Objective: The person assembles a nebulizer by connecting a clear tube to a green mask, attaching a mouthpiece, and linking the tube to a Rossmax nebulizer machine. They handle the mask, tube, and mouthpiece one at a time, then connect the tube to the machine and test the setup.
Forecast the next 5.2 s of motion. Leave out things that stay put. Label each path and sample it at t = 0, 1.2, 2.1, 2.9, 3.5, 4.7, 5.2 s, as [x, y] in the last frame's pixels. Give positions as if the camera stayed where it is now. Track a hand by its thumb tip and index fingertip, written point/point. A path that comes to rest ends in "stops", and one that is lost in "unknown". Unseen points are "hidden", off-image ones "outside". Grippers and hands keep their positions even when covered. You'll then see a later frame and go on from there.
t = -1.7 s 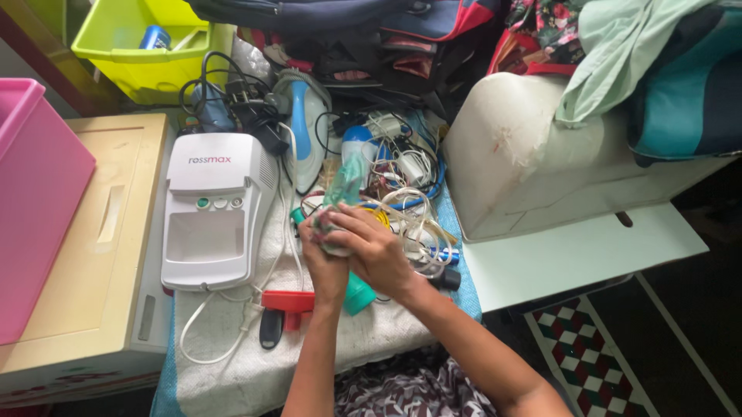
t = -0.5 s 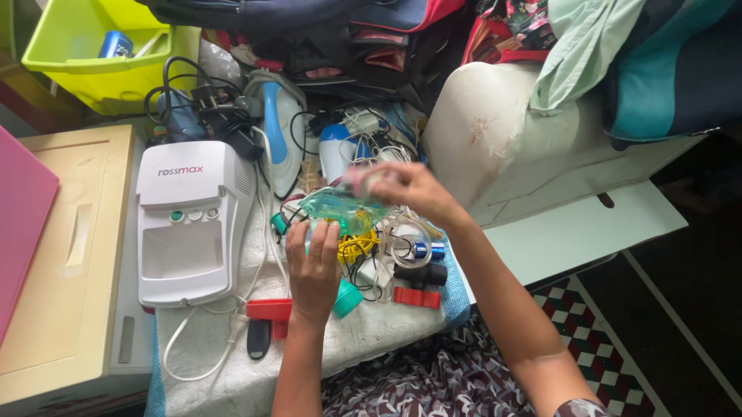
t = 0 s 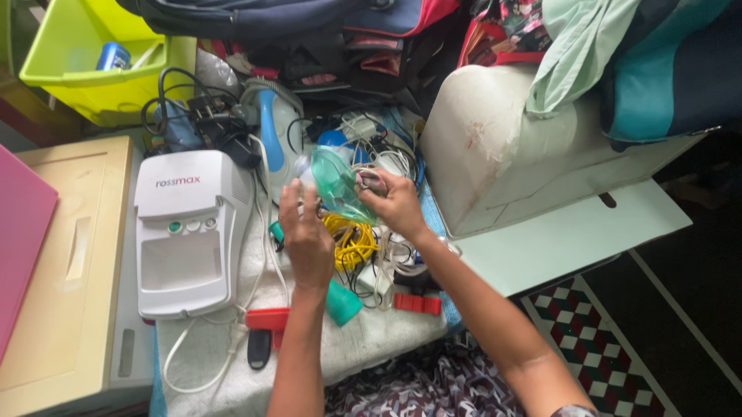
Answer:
green nebulizer mask with clear cup: [333, 185] [300, 175] [313, 198] [306, 185] [298, 193] [301, 215] [306, 223]
pink and grey checked cloth: [370, 182] [335, 175] [324, 205] [324, 195] [312, 199] [337, 182] [336, 186]
left hand: [316, 218]/[308, 190] [306, 198]/[290, 188] [332, 220]/[308, 198] [312, 195]/[310, 188] [280, 209]/[298, 200] [327, 225]/[287, 205] [329, 224]/[283, 205]
right hand: [359, 191]/[356, 177] [334, 188]/[335, 165] [324, 210]/[318, 184] [329, 205]/[322, 191] [310, 206]/[302, 193] [347, 170]/[345, 155] [325, 215]/[321, 175]

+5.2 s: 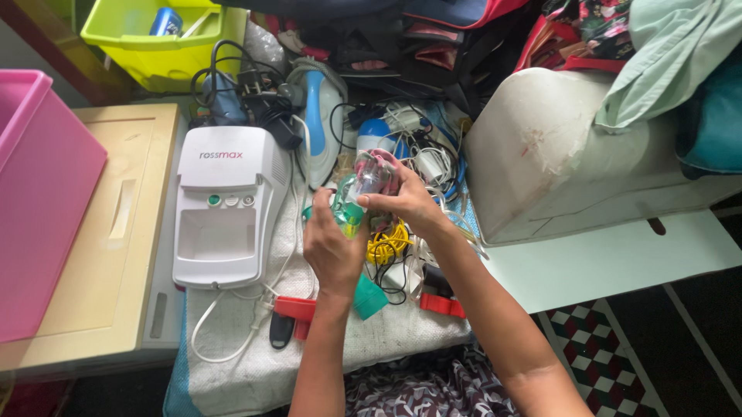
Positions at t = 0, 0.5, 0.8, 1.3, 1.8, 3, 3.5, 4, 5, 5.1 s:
green nebulizer mask with clear cup: [350, 208] [322, 201] [324, 201] [295, 175] [344, 82] [346, 113] stops
pink and grey checked cloth: [380, 174] [358, 202] [401, 164] [418, 206] [422, 211] [470, 194] [459, 187] stops
clear plastic tube: [446, 235] [446, 235] [446, 235] [446, 235] [446, 235] [390, 205] [405, 215] [403, 213] [390, 230] [391, 229]
left hand: [366, 211]/[324, 187] [333, 203]/[310, 191] [352, 208]/[310, 189] [316, 178]/[278, 173] [351, 93]/[324, 80] [284, 208]/[293, 212] [269, 188]/[279, 187] [325, 217]/[355, 211] [306, 198]/[320, 193] [303, 199]/[318, 193]
right hand: [364, 202]/[364, 160] [370, 207]/[358, 191] [418, 167]/[403, 165] [433, 207]/[424, 196] [434, 220]/[427, 204] [480, 201]/[480, 182] [358, 264]/[350, 246] [344, 244]/[344, 243] [376, 150]/[378, 139] [364, 145]/[372, 134]

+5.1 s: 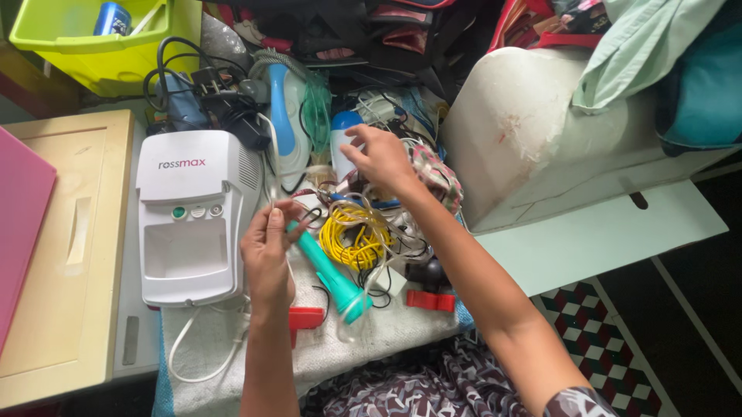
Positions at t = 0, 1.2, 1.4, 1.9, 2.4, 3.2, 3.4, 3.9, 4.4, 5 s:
green nebulizer mask with clear cup: [315, 112] [311, 218] [295, 266] [278, 296] [312, 314] [308, 305] [310, 305] [313, 304] [310, 303] [328, 279]
clear plastic tube: [371, 234] [373, 263] [378, 228] [372, 222] [371, 217] [361, 203] [365, 200] [371, 202] [362, 195] [367, 200]
left hand: [276, 210]/[293, 202] [290, 258]/[289, 240] [265, 267]/[301, 239] [247, 284]/[307, 263] [304, 326]/[336, 282] [302, 307]/[329, 279] [306, 292]/[330, 285] [306, 291]/[331, 284] [306, 271]/[330, 257] [334, 273]/[311, 248]
right hand: [339, 148]/[347, 134] [348, 242]/[345, 235] [329, 289]/[330, 276] [331, 276]/[314, 251] [362, 209]/[359, 205] [325, 241]/[329, 231] [327, 242]/[332, 233] [329, 243]/[337, 235] [332, 228]/[315, 230] [324, 228]/[315, 231]

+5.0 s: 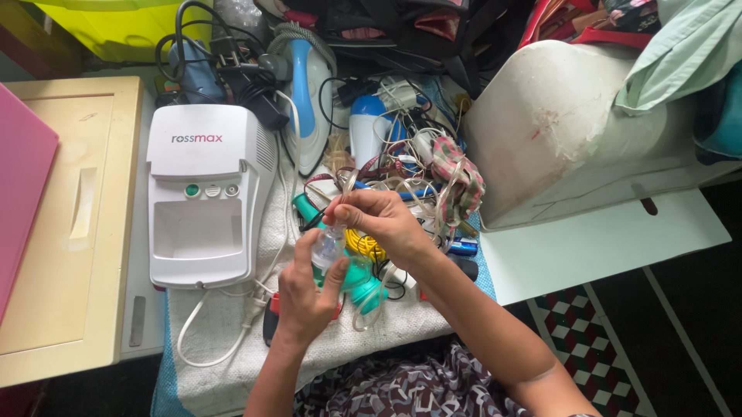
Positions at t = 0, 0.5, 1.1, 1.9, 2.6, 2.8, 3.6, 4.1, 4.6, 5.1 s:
green nebulizer mask with clear cup: [342, 264] [295, 239] [231, 246] [150, 261] [169, 303] [106, 311] [252, 317] [246, 342] [245, 351] [188, 374]
clear plastic tube: [377, 185] [357, 211] [363, 202] [366, 184] [453, 112] [449, 56] [292, 206] [292, 233] [295, 232] [272, 251]
left hand: [346, 258]/[323, 231] [319, 244]/[304, 213] [303, 228]/[309, 201] [120, 248]/[121, 248] [174, 299]/[148, 274] [99, 291]/[69, 280] [213, 311]/[232, 292] [203, 303]/[219, 301] [237, 310]/[240, 290] [129, 364]/[142, 344]
right hand: [340, 211]/[329, 214] [365, 220]/[351, 195] [344, 211]/[349, 206] [441, 225]/[443, 214] [578, 55]/[554, 77] outside/[549, 2] [292, 251]/[269, 255] [382, 216]/[382, 204] [330, 165]/[321, 143] [371, 257]/[352, 248]

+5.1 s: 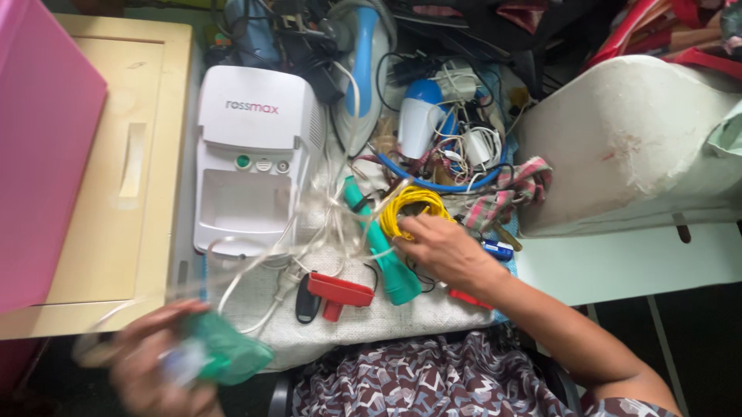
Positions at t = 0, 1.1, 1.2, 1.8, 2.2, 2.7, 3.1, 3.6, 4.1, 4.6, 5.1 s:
green nebulizer mask with clear cup: [218, 352] [226, 356] [257, 329] [248, 326] [248, 320] [248, 312] [254, 301] [261, 304] [262, 302] [267, 313] [260, 315]
clear plastic tube: [307, 232] [259, 241] [277, 240] [283, 226] [279, 225] [278, 222] [284, 223] [283, 220] [282, 217] [279, 224] [280, 226]
left hand: [159, 338]/[172, 318] [229, 350]/[211, 272] [284, 283]/[266, 218] [268, 268]/[264, 228] [265, 266]/[264, 230] [263, 261]/[264, 228] [268, 254]/[270, 223] [268, 246]/[264, 219] [276, 246]/[267, 220] [272, 250]/[265, 222] [271, 251]/[266, 223]
right hand: [409, 252]/[392, 240] [315, 234]/[301, 229] [311, 228]/[294, 222] [289, 150]/[281, 143] [289, 148]/[279, 141] [280, 158]/[275, 148] [283, 166]/[287, 158] [275, 162]/[268, 152] [280, 163]/[282, 152] [284, 169]/[278, 146] [278, 164]/[280, 160]

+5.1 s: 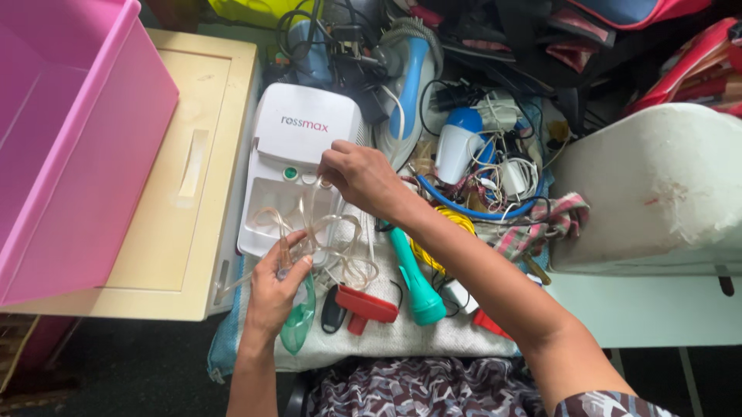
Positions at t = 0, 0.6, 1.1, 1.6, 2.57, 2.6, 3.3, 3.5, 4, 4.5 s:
green nebulizer mask with clear cup: [298, 317] [307, 395] [560, 326] [532, 295] outside outside [584, 181] [584, 181] [584, 181] hidden
clear plastic tube: [320, 234] [325, 254] [365, 285] [333, 275] [532, 212] [530, 214] [456, 174] [396, 82] [376, 83] [672, 37]
left hand: [309, 258]/[306, 231] [282, 310]/[279, 271] [569, 245]/[563, 203] [431, 260]/[416, 241] [442, 163]/[416, 169] [450, 170]/[419, 175] [447, 179]/[471, 158] [317, 63]/[319, 50] outside outside
right hand: [325, 176]/[327, 173] [329, 193]/[321, 165] [558, 268]/[486, 239] [547, 269]/[483, 238] outside outside [486, 206]/[502, 168] [577, 139]/[576, 120] [620, 112]/[619, 104] [532, 147]/[536, 103]

